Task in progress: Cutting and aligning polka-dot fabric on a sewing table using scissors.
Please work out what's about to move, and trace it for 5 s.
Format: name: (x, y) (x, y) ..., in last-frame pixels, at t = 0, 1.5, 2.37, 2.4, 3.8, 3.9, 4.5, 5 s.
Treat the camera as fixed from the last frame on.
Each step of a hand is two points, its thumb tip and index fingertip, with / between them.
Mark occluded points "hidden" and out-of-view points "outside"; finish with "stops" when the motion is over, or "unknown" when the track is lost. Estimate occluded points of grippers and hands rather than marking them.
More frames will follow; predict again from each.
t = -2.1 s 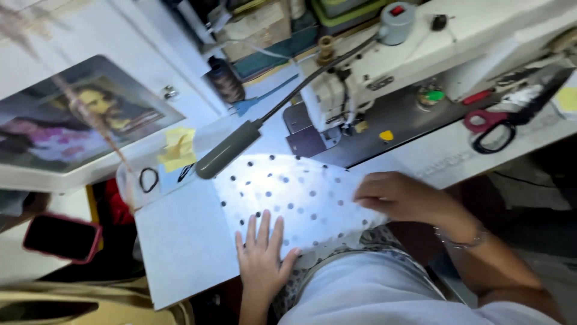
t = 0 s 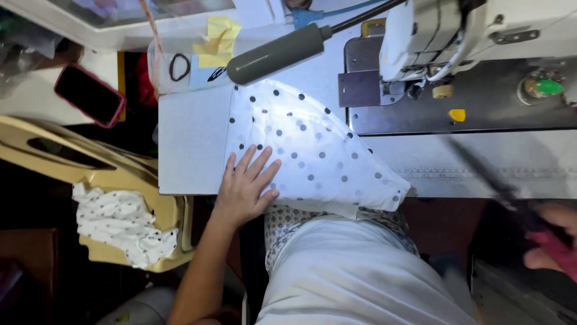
scissors with pink-wrapped handle: (514, 204) (458, 194) (461, 193) (460, 193) (442, 189) (439, 187) stops
white polka-dot fabric piece: (305, 153) (288, 152) (281, 148) stops
left hand: (279, 191)/(280, 161) (363, 212)/(365, 181) (359, 195)/(371, 180) (359, 195)/(371, 180) (357, 196)/(372, 181) stops
right hand: (523, 259)/(528, 217) (470, 239)/(482, 228) (498, 236)/(506, 219) (495, 235)/(500, 217) (474, 229)/(500, 218) (471, 228)/(501, 220) (471, 226)/(487, 205) (471, 230)/(490, 206)

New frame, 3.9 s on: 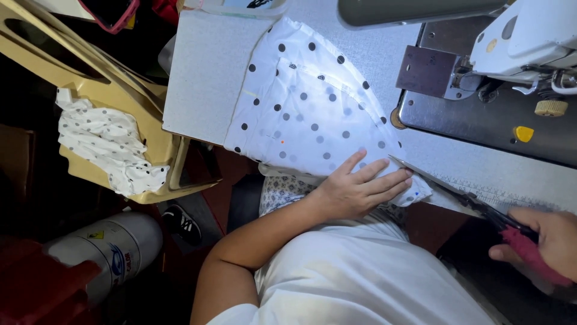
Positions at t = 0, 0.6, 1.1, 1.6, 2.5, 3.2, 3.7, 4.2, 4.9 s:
scissors with pink-wrapped handle: (478, 206) (473, 199) (473, 202) (469, 202) (468, 203) (457, 194) (453, 190) (455, 189) (449, 184)
left hand: (387, 192)/(411, 181) (388, 197)/(410, 183) (387, 196)/(407, 182) (388, 198)/(406, 184) (387, 201)/(405, 185) (386, 203)/(407, 186) stops
right hand: (483, 249)/(517, 250) (482, 247)/(505, 230) (481, 251)/(509, 233) (473, 250)/(501, 237) (475, 247)/(502, 244) (465, 237)/(491, 229) (459, 235)/(482, 226) (462, 232)/(488, 229) (463, 228)/(489, 214)

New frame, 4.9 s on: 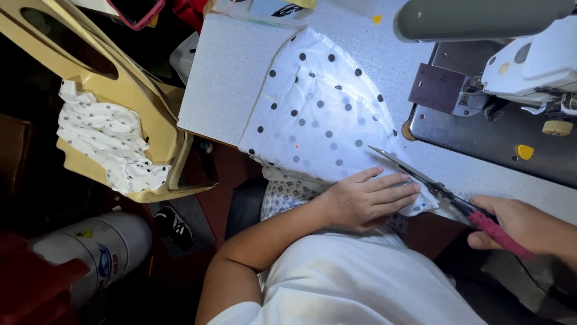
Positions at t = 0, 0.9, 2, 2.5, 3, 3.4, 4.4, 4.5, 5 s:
scissors with pink-wrapped handle: (451, 197) (451, 198) (438, 191) (436, 191) (426, 182) (428, 182) (416, 179) (412, 176) (411, 176)
left hand: (393, 214)/(415, 197) (392, 217)/(413, 198) (387, 220)/(410, 199) (388, 224)/(410, 201) stops
right hand: (464, 239)/(488, 227) (458, 237)/(490, 233) (446, 231)/(465, 224) (445, 230)/(463, 224) (435, 220)/(456, 211) (435, 220)/(449, 215) (422, 217)/(449, 208) (418, 213)/(448, 201) (416, 211)/(447, 202)

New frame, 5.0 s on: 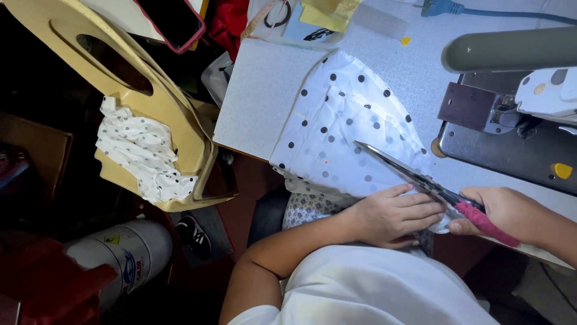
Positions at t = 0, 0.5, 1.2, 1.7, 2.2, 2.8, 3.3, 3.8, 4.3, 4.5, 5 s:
scissors with pink-wrapped handle: (440, 191) (439, 190) (431, 184) (430, 183) (429, 181) (429, 182) (413, 173) (412, 174) (411, 173) (402, 165) (396, 161)
left hand: (419, 240)/(441, 217) (403, 208)/(400, 211) (365, 181)/(360, 157) stops
right hand: (446, 228)/(480, 219) (443, 224)/(474, 221) (441, 218)/(471, 209) (439, 219)/(468, 209) (432, 216)/(468, 210) (435, 215)/(465, 213) (425, 208)/(450, 198) (420, 209)/(450, 200) (419, 205)/(446, 199) (412, 202)/(441, 191) (406, 195)/(430, 187)

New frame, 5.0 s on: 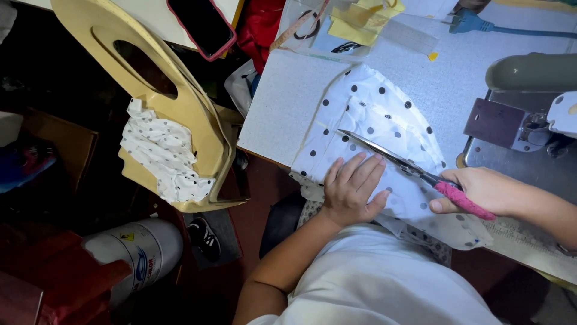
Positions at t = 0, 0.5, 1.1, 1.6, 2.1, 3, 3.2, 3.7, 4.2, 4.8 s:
scissors with pink-wrapped handle: (418, 172) (417, 170) (417, 166) (404, 157) (405, 159) (402, 159) (402, 160) (401, 162) (392, 154) (390, 155)
left hand: (387, 191)/(384, 165) (387, 190)/(381, 163) (357, 168)/(346, 141) stops
right hand: (428, 207)/(453, 200) (424, 203)/(457, 197) (430, 202)/(453, 193) (418, 191)/(437, 182) (415, 194)/(445, 183) (411, 195)/(439, 185) (409, 195)/(438, 187) (408, 196)/(438, 191) (401, 189)/(425, 181) (396, 188)/(425, 181)

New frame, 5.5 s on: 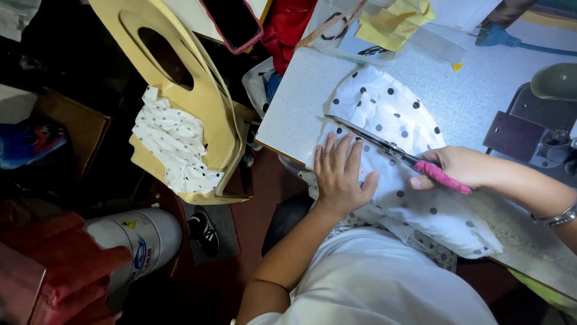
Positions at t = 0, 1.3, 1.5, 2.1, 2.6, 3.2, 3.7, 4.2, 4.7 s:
scissors with pink-wrapped handle: (400, 154) (401, 158) (405, 160) (404, 160) (394, 155) (389, 154) (388, 152) (377, 156) (379, 155)
left hand: (376, 170)/(361, 142) (348, 111)/(358, 90) (347, 111)/(358, 89) (349, 112)/(358, 88) (349, 112)/(359, 87) (348, 115)/(359, 89) (349, 116)/(360, 90) (348, 167)/(340, 143) (356, 178)/(341, 144)
right hand: (408, 186)/(434, 179) (413, 191)/(434, 185) (417, 192)/(436, 187) (410, 192)/(439, 186) (400, 187)/(427, 182) (389, 181)/(411, 182) (389, 180)/(410, 182) (382, 194)/(405, 187) (389, 183)/(403, 185)

